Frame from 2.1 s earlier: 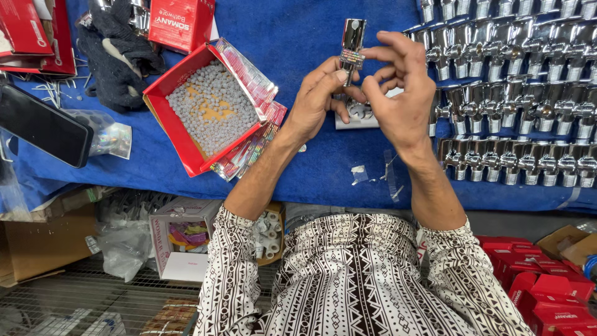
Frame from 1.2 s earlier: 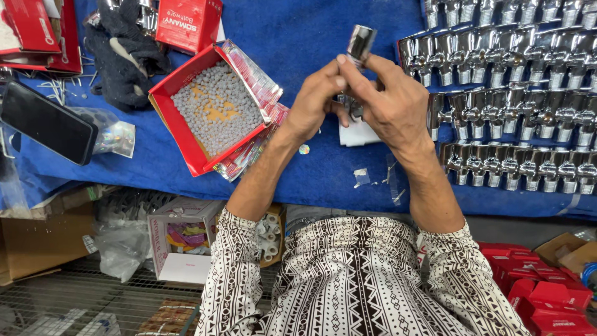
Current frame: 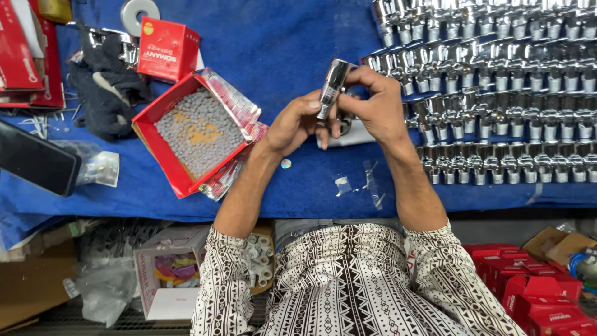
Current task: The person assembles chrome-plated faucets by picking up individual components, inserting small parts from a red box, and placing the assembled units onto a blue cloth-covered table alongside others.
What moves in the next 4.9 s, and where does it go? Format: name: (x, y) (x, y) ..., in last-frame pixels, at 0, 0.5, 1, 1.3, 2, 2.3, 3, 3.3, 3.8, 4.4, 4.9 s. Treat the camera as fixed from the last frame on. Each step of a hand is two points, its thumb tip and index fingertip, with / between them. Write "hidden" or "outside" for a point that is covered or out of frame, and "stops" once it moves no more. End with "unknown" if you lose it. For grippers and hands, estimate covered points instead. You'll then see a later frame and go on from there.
chrome faucet: (333, 91) (354, 55) (372, 24) (367, 13) stops
chrome faucet: hidden hidden hidden hidden hidden hidden (333, 78) (332, 92) (332, 100) (336, 89) (348, 77)
small holographic sticker: hidden (303, 73) (309, 66) (321, 63) (324, 74) (312, 83) (328, 71) (335, 65) (347, 56) (353, 44) (371, 40)
left hand: (317, 100)/(338, 105) (285, 58)/(302, 71) (285, 57)/(304, 55) (293, 58)/(304, 41) (300, 20)/(301, 12) outside (326, 61)/(324, 71) (224, 91)/(220, 84) (209, 128)/(206, 128) (261, 82)/(258, 74) (332, 88)/(333, 78)
right hand: (339, 96)/(340, 85) outside (376, 33)/(385, 16) (333, 59)/(332, 42) (330, 95)/(326, 76) (315, 90)/(313, 81) (327, 96)/(366, 50) (333, 100)/(359, 58) (330, 94)/(357, 54) (334, 98)/(364, 46) (336, 91)/(379, 44)

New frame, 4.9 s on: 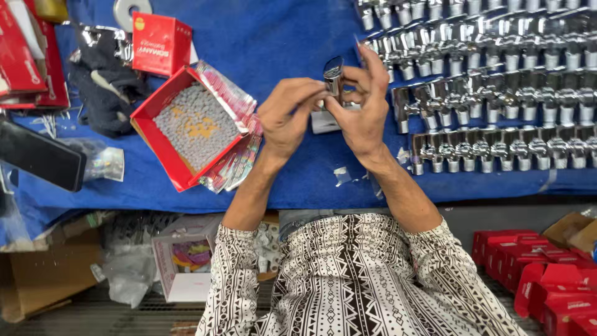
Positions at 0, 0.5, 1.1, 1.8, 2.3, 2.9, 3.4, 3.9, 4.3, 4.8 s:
chrome faucet: (334, 82) (341, 93) (332, 103) (332, 112) (347, 87) (340, 99) (325, 102) (316, 99) (328, 128) (337, 107)
small holographic sticker: (358, 44) hidden hidden hidden (378, 49) hidden hidden hidden (370, 63) (349, 64)
left hand: (317, 94)/(317, 84) (317, 101)/(317, 87) (318, 94)/(327, 71) (319, 98)/(328, 75) (328, 91)/(345, 89) (319, 117)/(322, 101) (309, 98)/(312, 88) (309, 102)/(310, 88) (322, 144)/(322, 126) (319, 123)/(337, 127)
right hand: (324, 95)/(367, 49) (323, 97)/(348, 64) (315, 108)/(350, 65) (318, 119)/(353, 74) (334, 107)/(384, 57) (346, 97)/(363, 63) (324, 104)/(357, 60) (334, 101)/(366, 73) (346, 107)/(381, 70) (349, 103)/(358, 67)

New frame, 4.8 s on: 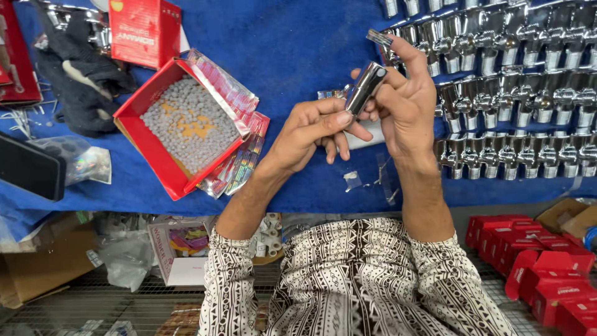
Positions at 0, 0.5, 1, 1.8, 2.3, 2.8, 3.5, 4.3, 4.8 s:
chrome faucet: (364, 91) (367, 91) (359, 87) (327, 68) (332, 72) (335, 74) (336, 72) (327, 74) (328, 76)
small holographic sticker: (379, 37) (392, 39) (386, 44) (348, 87) (345, 90) (344, 85) (337, 77) (326, 77) hidden
tiny grey plastic cap: (381, 72) (374, 71) (369, 62) (332, 41) (340, 46) (345, 52) (345, 47) (326, 44) hidden
left hand: (342, 114)/(362, 116) (350, 121)/(356, 113) (346, 118)/(347, 110) (325, 100)/(323, 89) (329, 103)/(326, 91) (331, 105)/(327, 90) (331, 103)/(327, 91) (318, 103)/(321, 96) (322, 100)/(321, 91)
right hand: (378, 87)/(390, 41) (378, 87)/(402, 43) (385, 89)/(399, 49) (397, 101)/(359, 80) (390, 101)/(355, 83) (388, 101)/(355, 80) (355, 115)/(354, 75) (340, 112)/(338, 81) (328, 113)/(328, 77)

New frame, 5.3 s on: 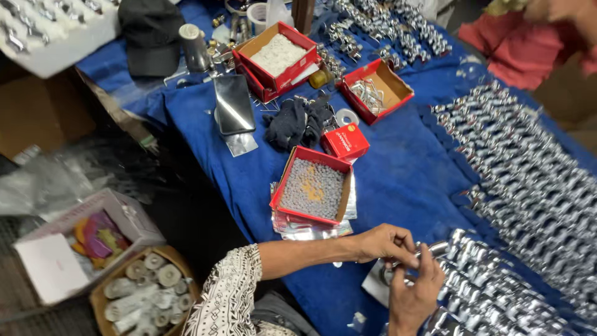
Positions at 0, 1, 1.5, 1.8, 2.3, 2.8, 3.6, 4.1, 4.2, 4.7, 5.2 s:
chrome faucet: (424, 254) (433, 252) (440, 250) (440, 250) (440, 251) (440, 248) (441, 236) (428, 214) (430, 213) (427, 217) (425, 221)
left hand: (413, 261)/(411, 255) (421, 260)/(414, 255) (425, 257)/(423, 254) (426, 257)/(425, 253) (426, 257)/(423, 254) (425, 255)/(422, 252) (430, 242)/(427, 242) (422, 217)/(417, 220) (422, 217)/(418, 220) (406, 214)/(415, 217) (418, 226)/(414, 227)
right hand: (403, 263)/(425, 245) (405, 262)/(429, 244) (411, 260)/(434, 241) (411, 257)/(435, 241) (409, 259)/(434, 241) (409, 257)/(435, 240) (419, 260)/(463, 252) (522, 146)/(578, 116) (499, 135)/(542, 94) (398, 177)/(400, 124) (329, 267)/(329, 246)

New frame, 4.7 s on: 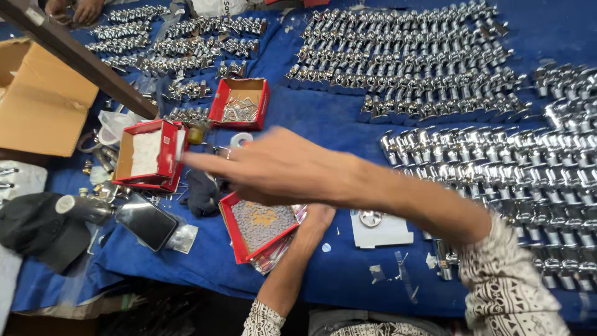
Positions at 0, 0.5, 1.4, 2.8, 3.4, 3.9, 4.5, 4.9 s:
left hand: (323, 175)/(332, 171) (337, 176)/(337, 178) stops
right hand: (247, 185)/(196, 157) (295, 275)/(279, 260) (286, 275)/(270, 260) (286, 276)/(269, 261) (286, 276)/(270, 260) (287, 276)/(270, 260) (286, 275)/(270, 259) (283, 274)/(268, 257)

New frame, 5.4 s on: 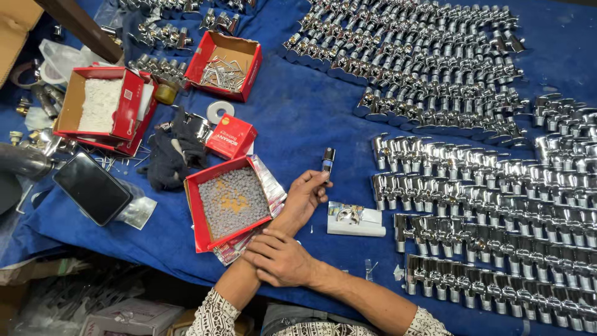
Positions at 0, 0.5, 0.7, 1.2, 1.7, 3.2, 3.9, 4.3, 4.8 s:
chrome faucet: (327, 163) (330, 165) (337, 164) (331, 165) (357, 146) (374, 146) (365, 163) stops
chrome faucet: hidden hidden hidden hidden hidden (368, 109) (368, 109) (366, 107) (339, 148)
left hand: (323, 174)/(323, 177) (325, 176)/(324, 178) (331, 183)/(329, 175) (327, 173)/(320, 165) (342, 151)/(332, 142) (364, 162)/(350, 153) (364, 104)/(366, 93) (364, 107)/(360, 98) (326, 124)/(325, 119)
right hand: (258, 270)/(243, 253) (259, 272)/(245, 255) (259, 271)/(244, 253) (260, 264)/(252, 248) (280, 234)/(272, 216) (281, 223)/(275, 204) (291, 217)/(318, 183) (289, 219)/(312, 183) (318, 208)/(323, 191)

